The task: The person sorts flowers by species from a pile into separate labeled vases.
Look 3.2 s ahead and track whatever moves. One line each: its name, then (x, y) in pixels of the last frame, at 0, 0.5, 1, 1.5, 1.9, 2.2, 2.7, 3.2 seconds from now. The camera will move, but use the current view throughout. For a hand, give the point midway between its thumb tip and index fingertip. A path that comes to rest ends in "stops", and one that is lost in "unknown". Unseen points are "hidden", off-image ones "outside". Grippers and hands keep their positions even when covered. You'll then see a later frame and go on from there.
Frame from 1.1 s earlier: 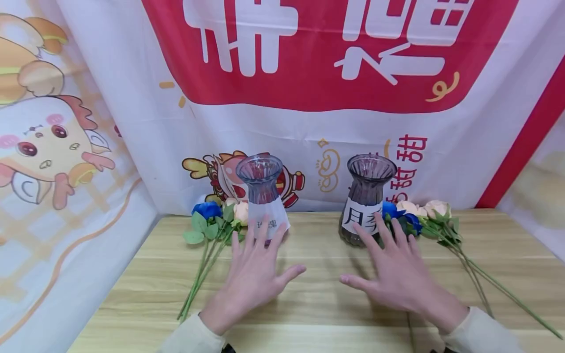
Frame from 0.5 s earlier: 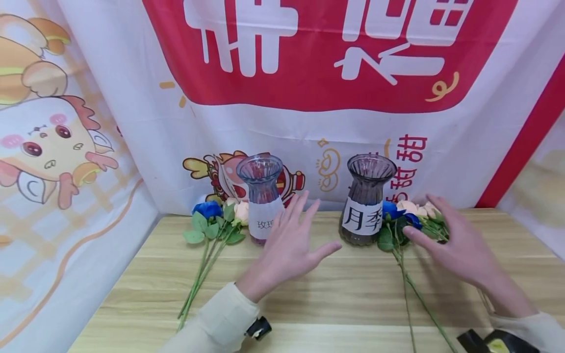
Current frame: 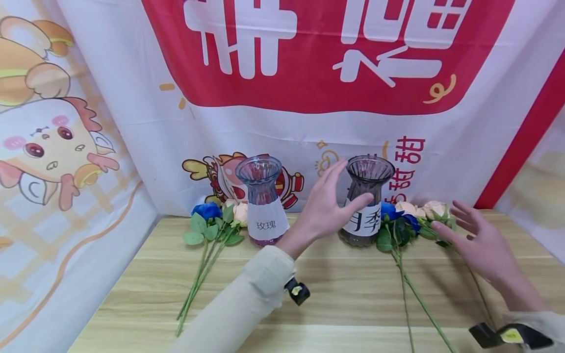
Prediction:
peach rose with dark leaves: (447, 231) (447, 231) (447, 231) (448, 249) (448, 253) (451, 253) (458, 252) (463, 244)
left hand: (354, 176) (362, 161) stops
right hand: (438, 209) (451, 221) (456, 235) (449, 241) (446, 244) (448, 244) (455, 238) (462, 233)

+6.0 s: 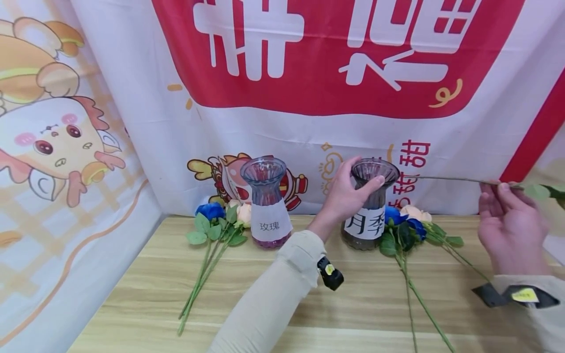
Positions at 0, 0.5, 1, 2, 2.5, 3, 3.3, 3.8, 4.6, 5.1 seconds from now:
peach rose with dark leaves: hidden hidden (486, 158) (448, 158) (433, 150) (408, 161) (396, 164) stops

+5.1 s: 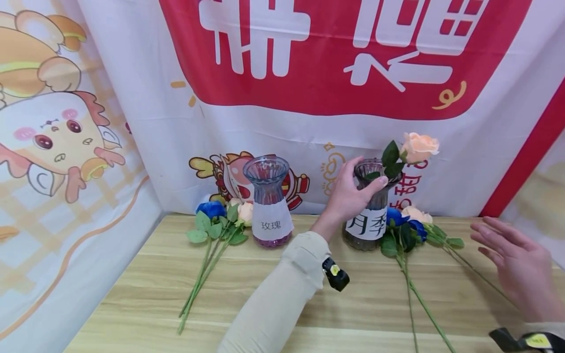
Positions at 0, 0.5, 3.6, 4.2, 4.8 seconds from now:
large peach rose: (475, 270) (475, 270) hidden (453, 216) (479, 201)
right hand: (478, 222) (475, 242) unknown

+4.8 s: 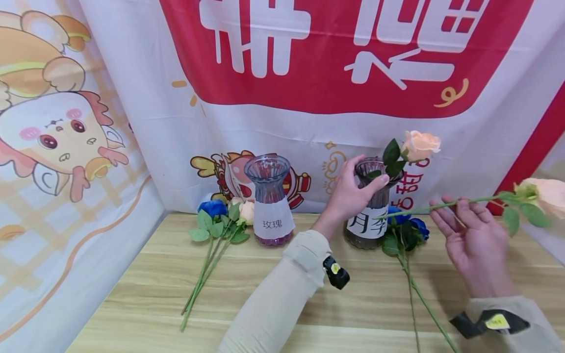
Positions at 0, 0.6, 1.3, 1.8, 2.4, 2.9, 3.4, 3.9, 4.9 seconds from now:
large peach rose: (481, 200) (496, 189) (500, 181) (496, 164) (485, 156) (485, 153) (487, 155) (475, 148) (418, 164)
right hand: (456, 199) (481, 185) (494, 175) (479, 159) (456, 155) (453, 152) (454, 153) (422, 155) (399, 176)

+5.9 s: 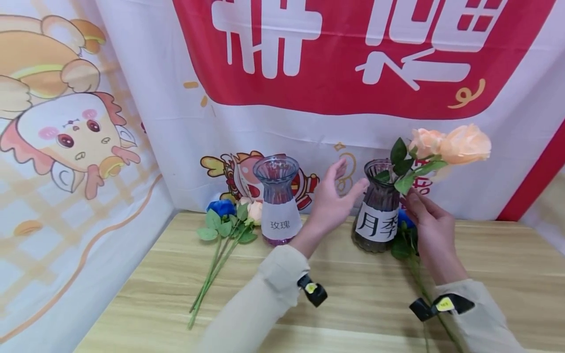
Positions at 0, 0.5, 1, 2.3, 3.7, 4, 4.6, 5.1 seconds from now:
peach rose with light leaves: (230, 251) (230, 251) (230, 251) (229, 251) (249, 236) (250, 223) (262, 200) (284, 192)
left hand: (351, 167) (302, 196) (246, 224) (228, 251) (245, 232) (246, 217) (264, 199) (289, 191)
right hand: (407, 190) (395, 194) stops

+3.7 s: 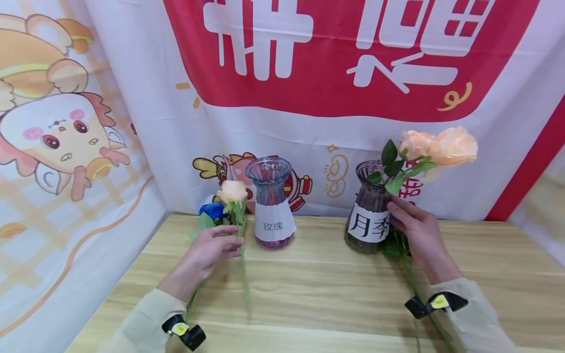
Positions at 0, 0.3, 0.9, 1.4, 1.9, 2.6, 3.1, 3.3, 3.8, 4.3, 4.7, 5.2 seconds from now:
peach rose with light leaves: (241, 238) (242, 224) (255, 201) (277, 193) (300, 182) (312, 170) (316, 163) (317, 162) (319, 153) (324, 156) (328, 152) (350, 157)
left hand: (237, 234) (238, 219) (256, 200) (281, 192) (300, 178) (318, 170) (320, 164) (321, 162) (324, 155) (329, 156) (333, 153) (352, 160)

